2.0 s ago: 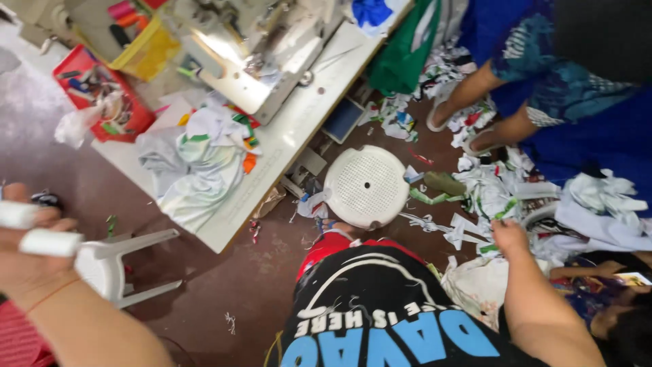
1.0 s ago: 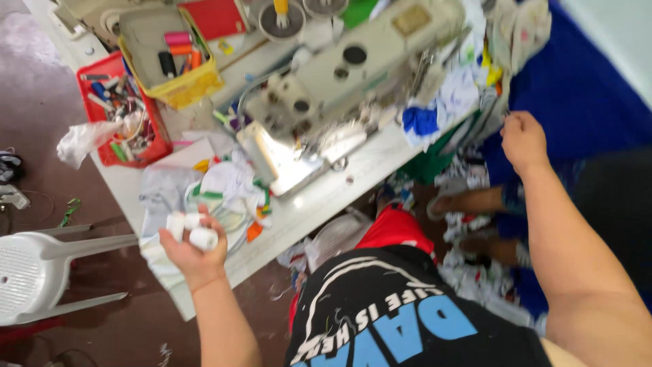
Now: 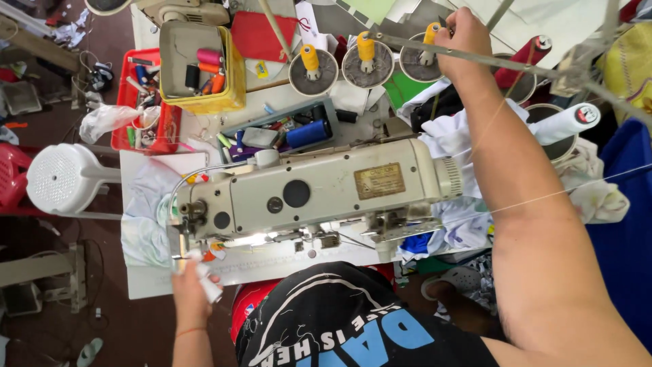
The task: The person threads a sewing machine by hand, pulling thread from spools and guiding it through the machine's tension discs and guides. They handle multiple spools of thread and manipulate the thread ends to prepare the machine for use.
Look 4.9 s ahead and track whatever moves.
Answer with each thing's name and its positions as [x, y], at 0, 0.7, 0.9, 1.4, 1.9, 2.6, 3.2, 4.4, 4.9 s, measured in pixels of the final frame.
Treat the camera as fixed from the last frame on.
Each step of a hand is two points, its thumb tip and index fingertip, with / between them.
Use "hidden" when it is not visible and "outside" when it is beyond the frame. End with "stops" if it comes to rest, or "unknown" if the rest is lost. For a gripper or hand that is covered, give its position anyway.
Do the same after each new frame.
red and black thread snips: [448, 31] [375, 38] [377, 38] [368, 37] [309, 43] [334, 32] outside [381, 35] hidden
yellow thread spool: [310, 58] [310, 58] [310, 58] [310, 58] [310, 58] [310, 58] [315, 58] [333, 89] hidden
yellow thread spool: [366, 47] [366, 47] [366, 47] [366, 47] [366, 47] [366, 47] [366, 47] [349, 57] hidden
yellow thread spool: [431, 36] [431, 36] [431, 36] [431, 36] [431, 36] [431, 36] hidden [362, 70] [144, 107]
left hand: [193, 260]/[207, 262] [226, 231]/[230, 222] [223, 229]/[225, 219] [213, 233]/[207, 221] [197, 250]/[176, 234] [221, 78]/[221, 72] [322, 59]/[316, 36] [357, 68]/[351, 55] [152, 111]/[143, 104]
right hand: [444, 30]/[448, 27] [370, 44]/[374, 39] [371, 44]/[377, 37] [359, 41]/[363, 42] [305, 48]/[311, 42] [329, 40]/[334, 32] outside [365, 37]/[362, 49] unknown

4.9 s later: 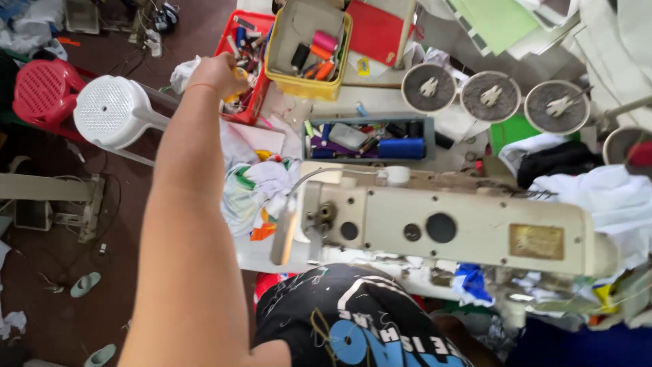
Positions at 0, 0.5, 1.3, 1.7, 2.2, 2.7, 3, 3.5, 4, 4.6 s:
red and black thread snips: hidden hidden [360, 264] [375, 272] stops
small white thread spool: hidden [267, 208] hidden hidden hidden hidden hidden hidden [511, 57] [492, 68]
small white thread spool: hidden [283, 206] [269, 200] [259, 182] [240, 151] [210, 102] [351, 57] [508, 112] [511, 78] [504, 66]
small white thread spool: hidden [277, 229] [271, 227] [274, 231] [237, 223] [235, 106] [377, 65] [545, 118] [605, 92] [583, 91]
yellow thread spool: [238, 74] hidden hidden [232, 92] stops
left hand: [246, 81]/[237, 70] [250, 129]/[247, 133] [276, 205]/[272, 192] [272, 239]/[273, 221] [240, 232]/[241, 213] [232, 124]/[225, 99] [367, 89]/[360, 59] [517, 134]/[519, 110] [545, 70]/[503, 74] [524, 85]/[504, 65]

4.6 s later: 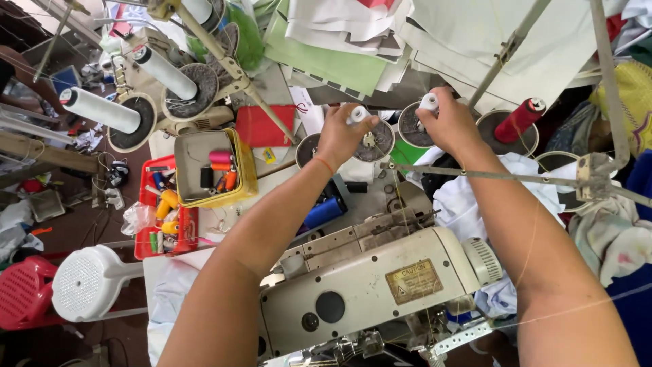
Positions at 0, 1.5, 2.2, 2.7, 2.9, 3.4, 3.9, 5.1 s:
small white thread spool: [351, 119] [309, 133] [317, 146] [317, 146] [317, 146] [317, 146] hidden hidden
small white thread spool: [360, 114] [367, 127] stops
thin thread strand: hidden hidden hidden [321, 165] [312, 167] [289, 177] [280, 184] [218, 206]
left hand: [380, 122]/[362, 112] [314, 133]/[310, 121] [317, 164]/[317, 162] [323, 159]/[311, 170] [315, 161]/[312, 168] [286, 177]/[291, 173] [270, 194]/[276, 191] [239, 206]/[254, 203]
right hand: [418, 109]/[431, 97] [486, 197]/[482, 193] [511, 200]/[507, 193] [518, 208]/[514, 199] [641, 266]/[631, 257] [316, 232]/[301, 202] [290, 193]/[283, 187] [209, 219]/[217, 214]

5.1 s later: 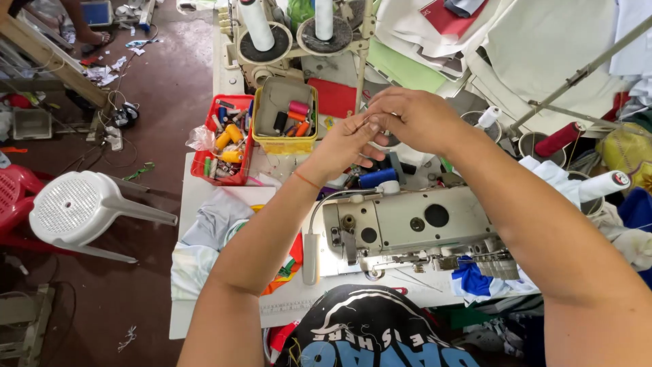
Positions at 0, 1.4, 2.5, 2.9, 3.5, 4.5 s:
thin thread strand: [368, 115] [362, 131] [370, 104] [386, 90] [407, 83] [411, 88]
left hand: [378, 122]/[384, 127] [354, 135]/[355, 134] [353, 98]/[358, 104] [371, 82]/[367, 86] [407, 79]/[393, 96] [407, 90]/[408, 80]
right hand: [375, 116]/[374, 117] [375, 131]/[374, 131] [389, 110]/[386, 113] [402, 95]/[398, 100] [414, 79]/[409, 83] [416, 82]/[409, 91]

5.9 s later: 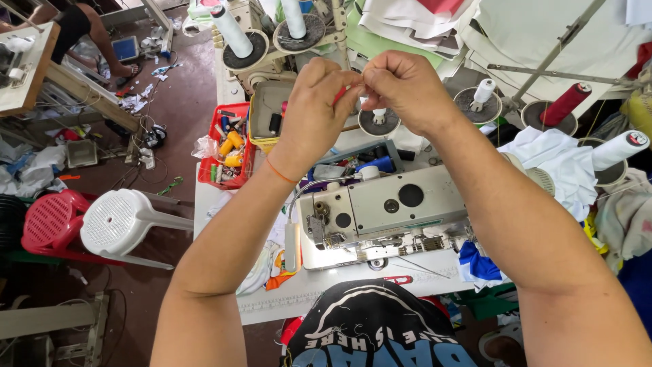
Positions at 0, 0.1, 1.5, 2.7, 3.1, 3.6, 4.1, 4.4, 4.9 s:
thin thread strand: [363, 81] [363, 81] [356, 81] [353, 81] [347, 70] [359, 71] [354, 69] [353, 61] [356, 71]
left hand: [361, 87]/[360, 79] [359, 86]/[358, 78] [344, 91]/[349, 74] [339, 87]/[343, 91] [328, 66]/[330, 68] [351, 70]/[352, 79] [340, 68]/[337, 86] [341, 67]/[347, 54] [342, 77]/[345, 82]
right hand: [367, 72]/[366, 83] [366, 74]/[365, 83] [362, 79]/[365, 93] [371, 72]/[373, 87] [367, 72]/[365, 86] [370, 57]/[367, 68] [370, 64]/[368, 76] [367, 63]/[364, 74] [374, 60]/[371, 71]

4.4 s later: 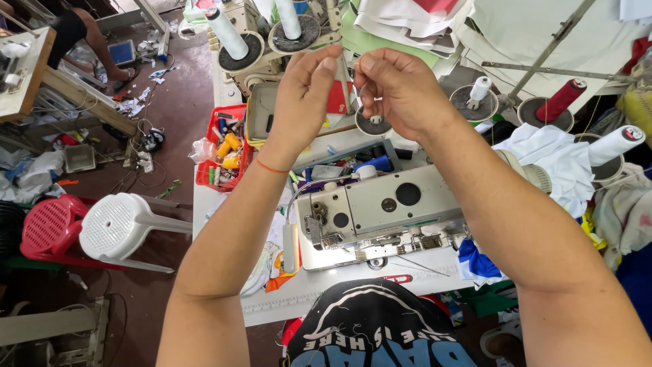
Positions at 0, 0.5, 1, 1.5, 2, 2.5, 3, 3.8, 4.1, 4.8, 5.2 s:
thin thread strand: [348, 59] [351, 70] [339, 82] [351, 81] [345, 79] [344, 69] [348, 77] [354, 82] [356, 84] [354, 80] [361, 87]
left hand: [336, 66]/[342, 52] [338, 76]/[341, 80] [321, 74]/[325, 71] [346, 86]/[345, 91] [330, 84]/[329, 86] [324, 75]/[323, 79] [343, 74]/[344, 82] [352, 88]/[346, 80] [350, 88]/[350, 84] [348, 83]/[348, 85] [354, 90]/[350, 85]
right hand: [362, 61]/[360, 72] [369, 58]/[366, 69] [357, 78]/[358, 89] [359, 75]/[362, 87] [360, 75]/[362, 85] [364, 68]/[365, 77] [351, 80]/[350, 85] [360, 79]/[360, 89] [361, 85]/[364, 93] [358, 82]/[360, 88] [367, 79]/[366, 91]

